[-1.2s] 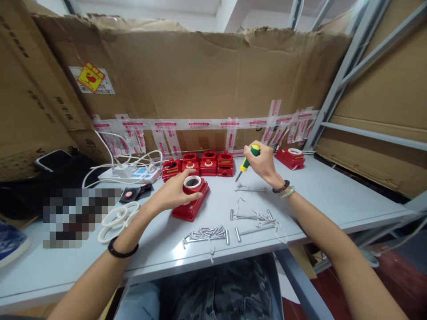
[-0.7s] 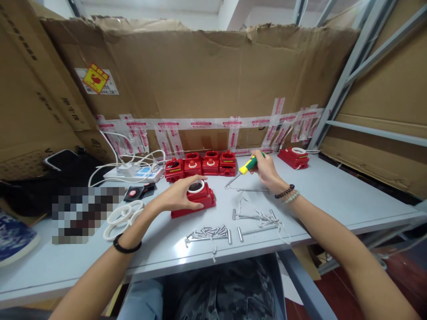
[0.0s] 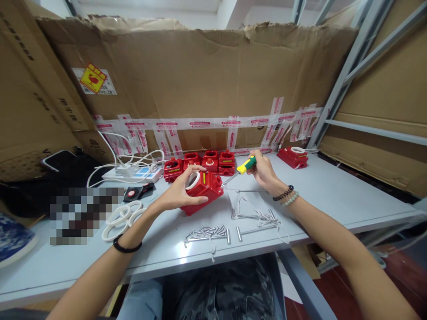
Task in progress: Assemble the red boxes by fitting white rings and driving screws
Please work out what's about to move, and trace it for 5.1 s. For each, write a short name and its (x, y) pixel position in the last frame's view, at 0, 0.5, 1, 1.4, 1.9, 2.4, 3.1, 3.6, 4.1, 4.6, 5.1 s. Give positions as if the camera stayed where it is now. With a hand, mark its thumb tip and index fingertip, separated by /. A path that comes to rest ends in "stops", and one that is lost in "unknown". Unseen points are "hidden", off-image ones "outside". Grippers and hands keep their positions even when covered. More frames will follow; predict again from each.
red box with white ring: (202, 191) (201, 191) (200, 192) (193, 196) stops
green and yellow screwdriver: (244, 168) (244, 168) (244, 167) (245, 166) (241, 167) (242, 167) (239, 171) (240, 171) (235, 179) stops
left hand: (207, 197)/(205, 172) (206, 198)/(205, 172) (206, 196)/(204, 171) (199, 202)/(204, 179) (223, 187)/(216, 187) (218, 185)/(213, 188) (215, 188)/(211, 190) (217, 194)/(213, 182) (206, 202)/(205, 186) (206, 199)/(205, 184) (206, 198)/(205, 183)
right hand: (251, 152)/(251, 157) (251, 151)/(252, 156) (253, 150)/(253, 156) (253, 148)/(255, 154) (252, 150)/(251, 156) (253, 147)/(253, 156) (250, 153)/(250, 161) (245, 154)/(247, 161) (240, 167)/(241, 169) stops

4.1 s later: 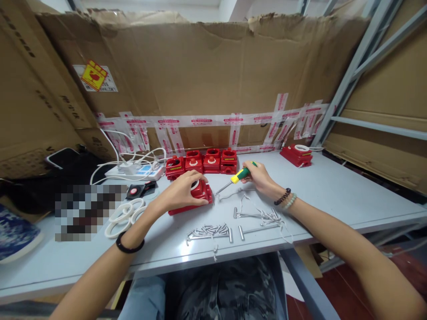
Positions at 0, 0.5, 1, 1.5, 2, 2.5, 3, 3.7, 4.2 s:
green and yellow screwdriver: (237, 178) (236, 177) (237, 176) (243, 169) (239, 169) (237, 168) (238, 166) (238, 168) (241, 165)
left hand: (208, 201)/(207, 185) (208, 198)/(206, 183) (208, 197)/(207, 182) (213, 189)/(209, 179) (210, 192)/(218, 188) (207, 189)/(212, 186) stops
right hand: (243, 166)/(244, 168) (243, 165)/(244, 166) (244, 164)/(244, 166) (251, 149)/(255, 155) (247, 161)/(250, 156) (246, 153)/(246, 153) (249, 149)/(246, 151) (245, 154)/(250, 162) (247, 148)/(250, 156)

